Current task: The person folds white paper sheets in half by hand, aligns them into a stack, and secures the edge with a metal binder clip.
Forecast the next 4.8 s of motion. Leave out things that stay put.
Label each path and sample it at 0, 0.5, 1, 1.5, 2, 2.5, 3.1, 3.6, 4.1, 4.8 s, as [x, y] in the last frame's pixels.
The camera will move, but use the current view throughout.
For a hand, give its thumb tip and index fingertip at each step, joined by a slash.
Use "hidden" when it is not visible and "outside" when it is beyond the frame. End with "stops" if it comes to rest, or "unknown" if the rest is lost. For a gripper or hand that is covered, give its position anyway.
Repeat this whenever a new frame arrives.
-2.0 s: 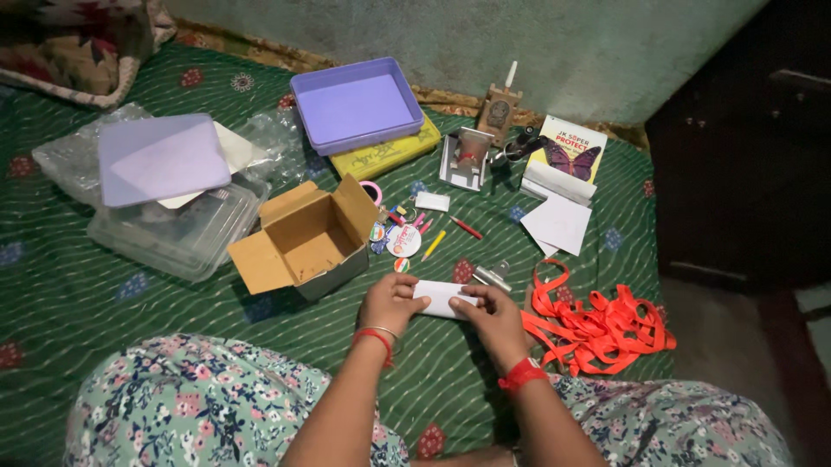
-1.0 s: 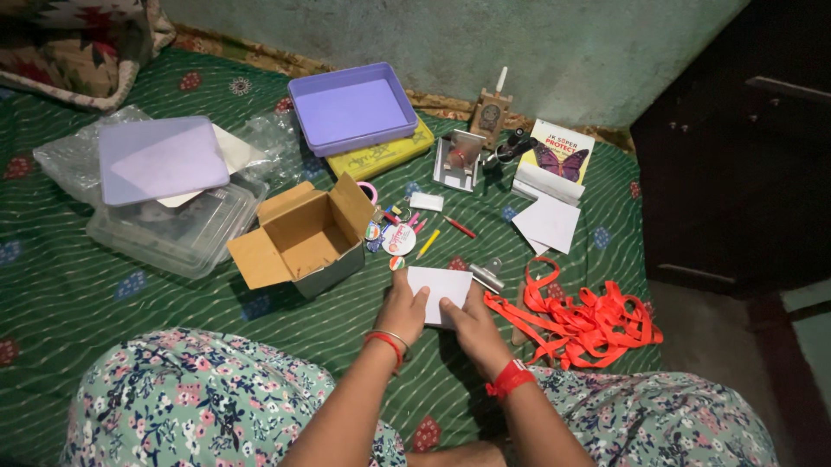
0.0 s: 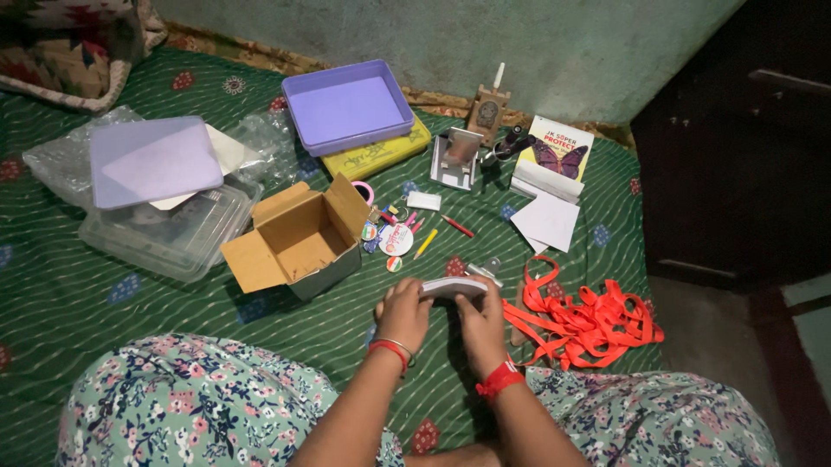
left hand: [432, 299]/[426, 284] [441, 297]/[443, 255] [429, 287]/[423, 256] [433, 293]/[423, 271] [429, 284]/[426, 269] [434, 275]/[429, 266] [431, 297]/[436, 285] [424, 290]/[422, 276] [440, 287]/[428, 264] [430, 276]/[416, 259]
right hand: [458, 296]/[466, 277] [458, 293]/[467, 275] [456, 292]/[467, 273] [454, 292]/[464, 275] [458, 288]/[465, 270] [463, 289]/[458, 274] [455, 292]/[457, 271] [459, 296]/[459, 275] [449, 293]/[459, 268] [442, 296]/[449, 273]

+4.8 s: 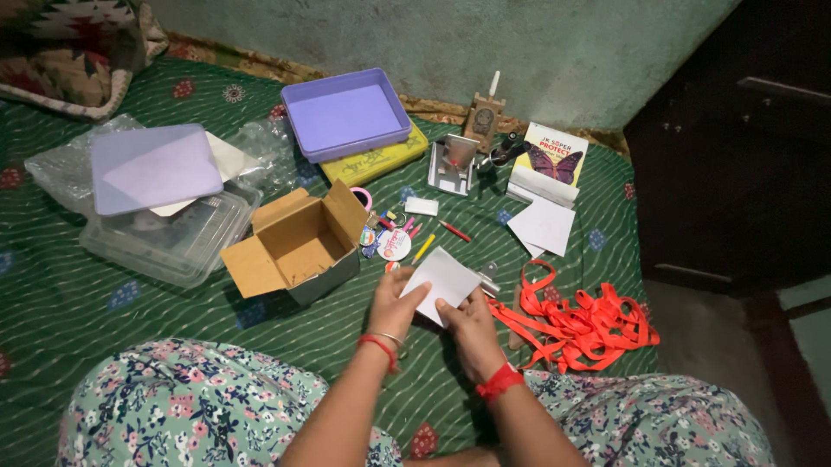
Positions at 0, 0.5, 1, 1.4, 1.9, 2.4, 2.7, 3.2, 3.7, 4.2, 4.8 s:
stack of small white paper sheets: [441, 285] [444, 284] [448, 292] [432, 293] [433, 294] [423, 297] [422, 289] [425, 259] [425, 267] [430, 268] [433, 270]
silver metal binder clip: [488, 279] [488, 279] [488, 279] [488, 279] [488, 279] [478, 278] [485, 266] [482, 256] [473, 257] [463, 264] [459, 264]
left hand: [428, 282]/[415, 265] [438, 293]/[433, 283] [430, 298]/[434, 286] [431, 294]/[430, 285] [432, 300]/[423, 292] [424, 295]/[420, 293] [426, 286]/[424, 280] [429, 260]/[426, 253] [430, 266]/[426, 260] [435, 268]/[435, 262] [438, 270]/[436, 263]
right hand: [440, 302]/[447, 279] [462, 287]/[452, 278] [453, 303]/[456, 286] [446, 308]/[445, 282] [442, 306]/[442, 279] [483, 282]/[493, 269] [501, 265]/[495, 258] [506, 263]/[494, 259] [498, 263]/[492, 264] [487, 269]/[479, 269] [484, 270]/[476, 269]

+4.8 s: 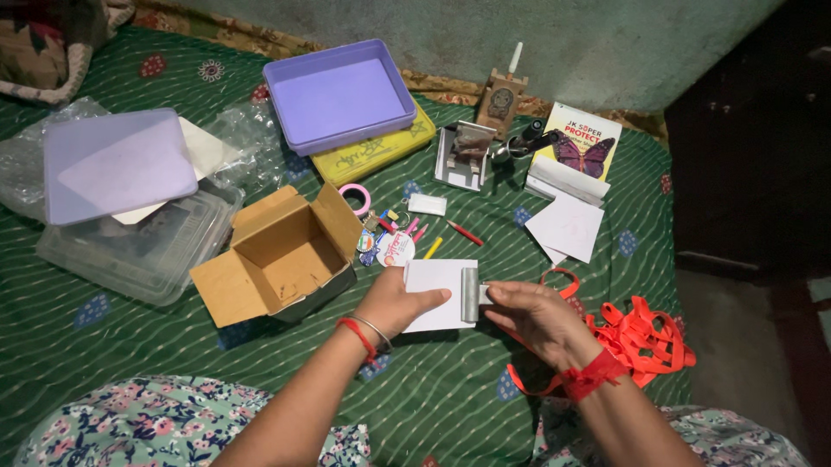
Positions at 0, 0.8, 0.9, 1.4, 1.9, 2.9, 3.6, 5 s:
silver metal binder clip: [473, 294] [470, 295] [470, 295] [469, 293] [475, 286] [473, 290] [491, 269] [499, 251]
tangled orange ribbon: [634, 339] [634, 339] [634, 339] [634, 339] [634, 339] [634, 339] [634, 339] [502, 300]
left hand: [445, 295]/[443, 283] [447, 297]/[445, 285] [446, 297]/[445, 285] [446, 296]/[447, 282] [446, 293]/[447, 279] [447, 294]/[449, 281] [430, 295]/[413, 279] [438, 296]/[441, 281]
right hand: [499, 291]/[490, 288] [495, 289]/[484, 287] [493, 289]/[481, 288] [492, 286]/[479, 292] [498, 279]/[483, 288] [496, 279]/[481, 290] [493, 285]/[510, 274] [488, 287]/[486, 267]

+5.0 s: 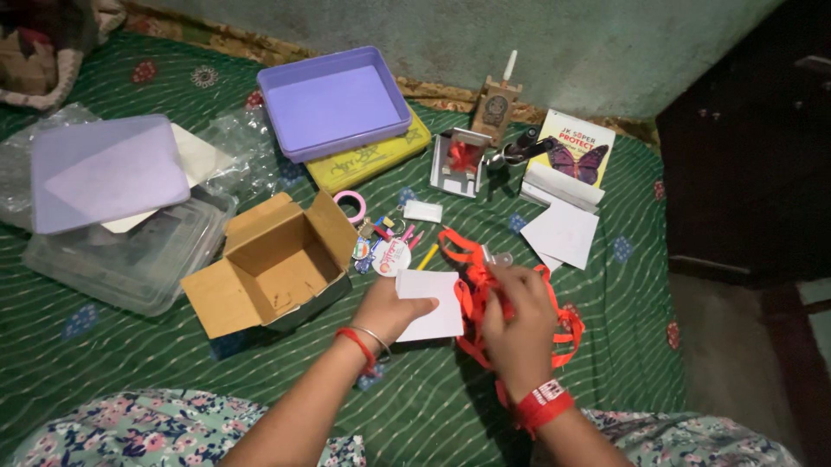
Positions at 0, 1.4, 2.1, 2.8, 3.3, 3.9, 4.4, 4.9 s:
silver metal binder clip: [497, 259] [496, 261] [479, 265] [436, 292] [440, 282] [445, 272] [438, 273] [447, 271]
tangled orange ribbon: [500, 309] [556, 322] [558, 320] [560, 310] stops
left hand: [436, 304]/[438, 288] [424, 317]/[407, 305] [437, 281]/[418, 262] [459, 311]/[448, 276] [451, 298]/[442, 272] [446, 287]/[438, 262] [440, 286]/[431, 261] [448, 289]/[438, 264]
right hand: [487, 296]/[484, 275] [504, 288]/[523, 256] [496, 276]/[499, 261] [463, 307]/[466, 287] [460, 304]/[467, 275] [579, 241]/[614, 204] [540, 294]/[546, 252] [515, 256]/[528, 213]

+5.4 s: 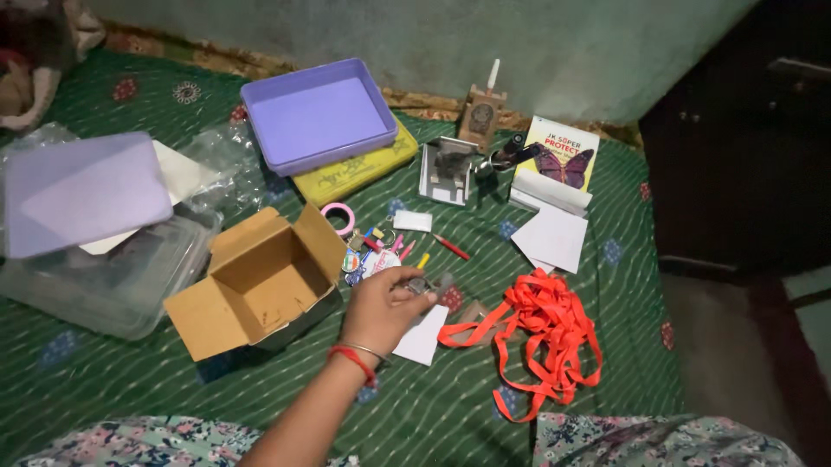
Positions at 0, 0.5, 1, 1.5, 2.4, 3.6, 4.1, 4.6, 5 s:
silver metal binder clip: [430, 285] [441, 294] [450, 290] [451, 295] [446, 295] [449, 286] [442, 300] [485, 303] [512, 297]
tangled orange ribbon: [545, 324] [537, 325] [505, 296] [480, 302] [469, 311] [554, 319] [566, 312] stops
left hand: [431, 303]/[421, 278] [427, 304]/[423, 284] [421, 287]/[430, 281] [426, 292]/[434, 287] [420, 291]/[426, 290] [419, 283]/[434, 282] [442, 322]/[437, 276] [417, 331]/[424, 292] [405, 351]/[422, 306]
right hand: [573, 259]/[606, 207] [511, 347]/[520, 289] [525, 290]/[506, 271] [482, 299]/[477, 285] [471, 304]/[463, 294] [580, 306]/[582, 285] [469, 327]/[475, 279] [499, 296]/[493, 285] [528, 294]/[525, 285]

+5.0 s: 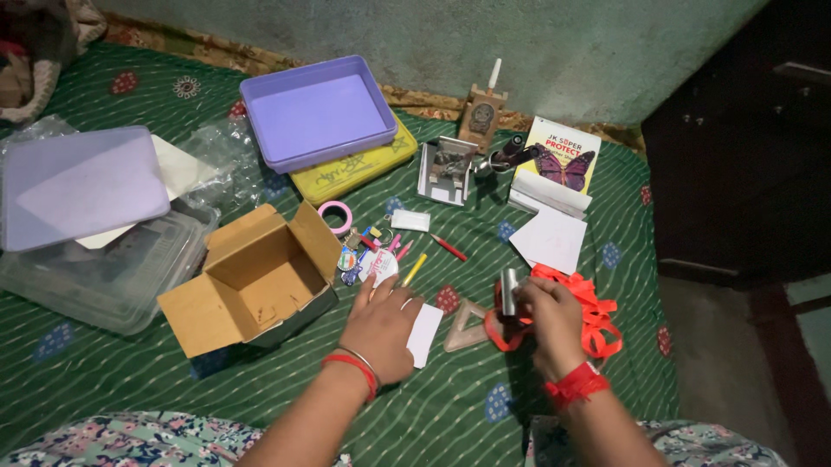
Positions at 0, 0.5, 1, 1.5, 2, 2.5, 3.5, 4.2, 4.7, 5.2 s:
stack of small white paper sheets: [422, 333] [422, 335] [408, 328] [406, 322] [407, 324] [407, 327] [407, 327] [412, 331] [422, 299] [422, 306]
silver metal binder clip: [509, 293] [471, 293] [446, 309] [439, 319] [436, 320] [432, 323] [432, 323] [442, 330] [458, 300] [452, 312]
left hand: [400, 345]/[418, 300] [397, 344]/[410, 305] [404, 346]/[402, 300] [409, 336]/[399, 289] [413, 337]/[401, 293] [417, 342]/[407, 293] [417, 340]/[409, 294] [415, 326]/[408, 286] [417, 291]/[417, 288] [425, 299]/[429, 294]
right hand: [525, 290]/[523, 281] [489, 298]/[490, 280] [465, 312]/[460, 301] [460, 319]/[454, 309] [459, 319]/[455, 308] [454, 322]/[450, 310] [451, 324]/[444, 302] [443, 339]/[442, 311] [466, 302]/[454, 293] [462, 304]/[448, 299]

